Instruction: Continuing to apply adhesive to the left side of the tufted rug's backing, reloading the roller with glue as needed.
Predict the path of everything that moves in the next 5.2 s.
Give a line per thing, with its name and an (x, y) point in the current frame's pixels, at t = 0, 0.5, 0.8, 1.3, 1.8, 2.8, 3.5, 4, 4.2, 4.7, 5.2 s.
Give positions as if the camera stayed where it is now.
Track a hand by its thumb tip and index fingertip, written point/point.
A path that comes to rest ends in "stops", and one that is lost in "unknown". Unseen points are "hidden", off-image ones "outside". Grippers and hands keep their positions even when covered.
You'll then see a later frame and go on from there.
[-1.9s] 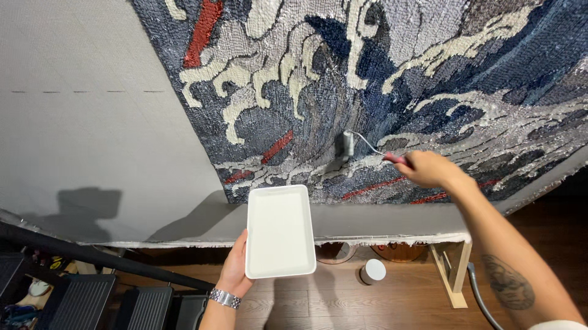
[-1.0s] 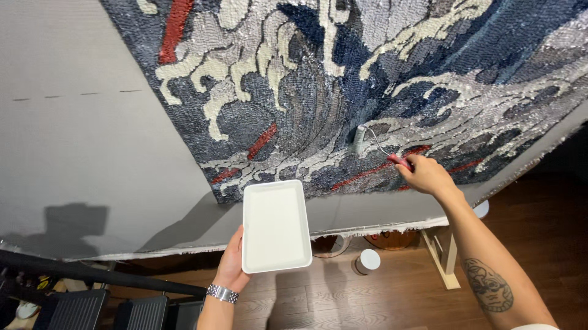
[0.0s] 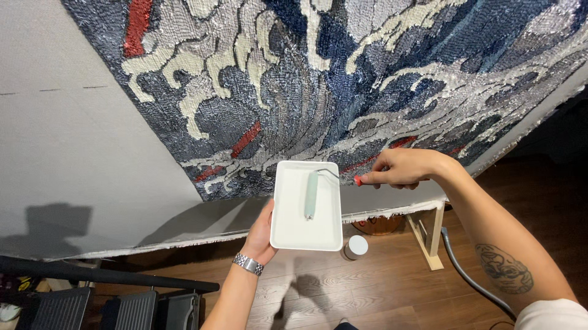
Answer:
white rectangular glue tray: (307, 205) (303, 204) (300, 183) (294, 162) (283, 168) (276, 173) (273, 177) (271, 178) (270, 178) stops
small paint roller with red handle: (333, 181) (328, 165) (330, 122) (307, 38) (294, 35) (262, 57) (261, 64) (256, 68) (261, 68) (239, 50) (227, 54)
left hand: (275, 200)/(293, 202) (272, 197)/(290, 198) (266, 172)/(289, 173) (257, 155)/(279, 156) (246, 160)/(270, 161) (240, 166)/(262, 164) (238, 170)/(260, 168) (235, 174)/(257, 171) (234, 173)/(257, 170) (235, 177)/(255, 173) (231, 179)/(251, 174)
right hand: (362, 179)/(380, 189) (367, 163)/(377, 173) (371, 133)/(376, 135) (350, 61)/(356, 64) (334, 54)/(340, 52) (300, 75)/(305, 71) (302, 83)/(307, 76) (293, 88)/(299, 79) (299, 85)/(306, 76) (279, 72)/(283, 65) (265, 78)/(271, 70)

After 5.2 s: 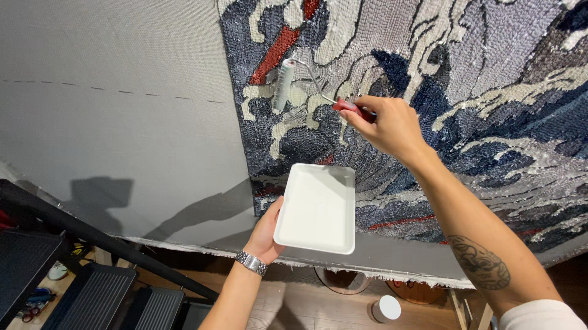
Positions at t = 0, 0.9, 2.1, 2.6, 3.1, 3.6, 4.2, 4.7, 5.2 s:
white rectangular glue tray: (317, 208) (307, 211) (296, 212) (291, 212) (292, 210) (290, 212) (295, 211) (306, 213) (306, 213)
small paint roller with red handle: (315, 90) (308, 90) (352, 137) (352, 151) (349, 111) (363, 143) (386, 148) (379, 143) (366, 130)
left hand: (286, 197)/(303, 198) (275, 201)/(293, 200) (263, 203)/(285, 206) (259, 204)/(279, 206) (259, 204)/(280, 203) (258, 205)/(279, 207) (263, 203)/(284, 203) (274, 204)/(296, 206) (273, 204)/(295, 206)
right hand: (344, 116)/(349, 110) (332, 117)/(340, 114) (352, 166)/(359, 185) (351, 180)/(355, 199) (351, 145)/(357, 165) (362, 172)/(364, 193) (392, 177)/(400, 197) (389, 172)/(401, 191) (375, 160)/(387, 180)

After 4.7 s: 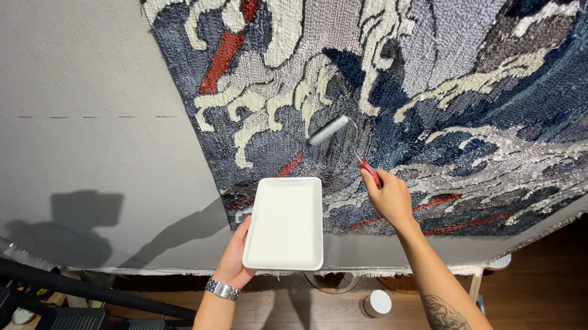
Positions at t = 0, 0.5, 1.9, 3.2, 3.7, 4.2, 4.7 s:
white rectangular glue tray: (285, 224) (284, 223) (275, 228) (243, 240) (238, 239) (228, 240) (217, 242)
small paint roller with red handle: (351, 145) (337, 133) (335, 104) (306, 152) (302, 126) (291, 109) (283, 135)
left hand: (250, 218)/(273, 218) (249, 219)/(272, 218) (240, 224)/(262, 221) (206, 240)/(229, 236) (201, 240)/(225, 235) (191, 244)/(216, 237) (176, 247)/(203, 238)
right hand: (364, 173)/(377, 192) (348, 162)/(363, 182) (327, 140)/(322, 159) (299, 182)/(296, 199) (292, 159)/(288, 176) (284, 145)/(283, 165) (278, 167)/(276, 185)

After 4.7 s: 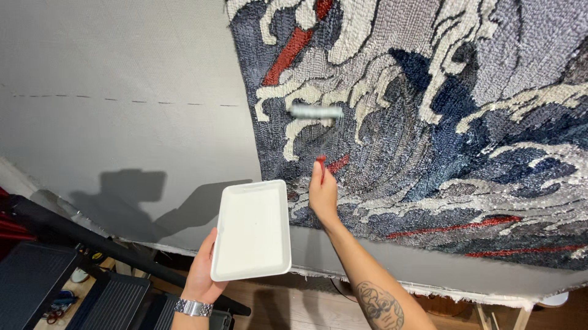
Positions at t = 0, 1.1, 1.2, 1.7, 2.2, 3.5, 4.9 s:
white rectangular glue tray: (253, 230) (240, 235) (240, 236) (237, 238) (228, 240) (219, 247) (213, 252)
small paint roller with red handle: (325, 134) (309, 157) (308, 155) (304, 161) (295, 143) (287, 144) (287, 120)
left hand: (216, 230)/(240, 225) (202, 237)/(226, 229) (203, 237)/(227, 228) (200, 240)/(224, 230) (190, 244)/(214, 233) (180, 252)/(204, 241) (173, 258)/(198, 245)
right hand: (318, 165)/(314, 182) (301, 185)/(299, 202) (300, 182)/(297, 199) (296, 189)/(293, 205) (286, 174)/(282, 190) (278, 173)/(276, 189) (281, 150)/(276, 171)

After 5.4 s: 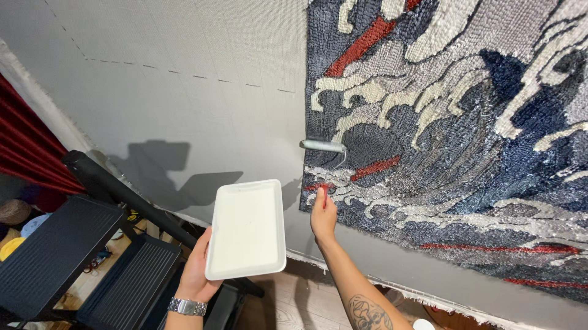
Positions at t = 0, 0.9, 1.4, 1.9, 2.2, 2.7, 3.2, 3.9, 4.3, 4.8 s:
white rectangular glue tray: (246, 229) (245, 231) (251, 229) (271, 224) (290, 219) (299, 222) (312, 228) (341, 227) (346, 231) (380, 251)
small paint roller with red handle: (331, 167) (343, 120) (352, 162) (346, 131) (413, 163) (447, 183) (396, 162) (462, 185) (416, 179) (486, 249)
left hand: (210, 228)/(233, 218) (209, 231)/(232, 221) (215, 228)/(238, 219) (236, 221)/(259, 215) (257, 212)/(279, 211) (266, 212)/(288, 212) (279, 218)/(301, 221) (311, 212)/(331, 217) (315, 215)/(334, 222) (350, 229)/(363, 235)
right hand: (322, 190)/(318, 208) (333, 149)/(328, 169) (350, 188)/(352, 207) (363, 152)/(380, 172) (427, 187)/(446, 210) (459, 209)/(482, 237) (416, 184)/(439, 205) (479, 210)/(487, 227) (432, 207)/(457, 229) (446, 259)/(428, 250)

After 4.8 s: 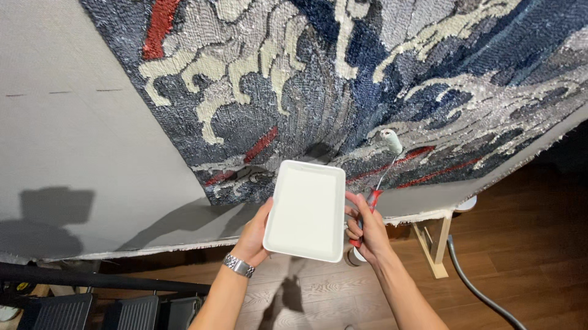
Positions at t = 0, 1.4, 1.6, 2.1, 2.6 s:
white rectangular glue tray: (306, 211) (417, 214) (423, 213) (423, 217) (415, 212)
small paint roller with red handle: (383, 174) (495, 180) (498, 176) (483, 176) (458, 176)
left hand: (273, 203)/(288, 202) (385, 198)/(378, 199) (391, 190)/(369, 212) (397, 195)/(422, 204) (384, 192)/(409, 198)
right hand: (358, 195)/(344, 193) (457, 204)/(450, 197) (462, 202)/(452, 195) (452, 203)/(443, 196) (490, 203)/(486, 200)

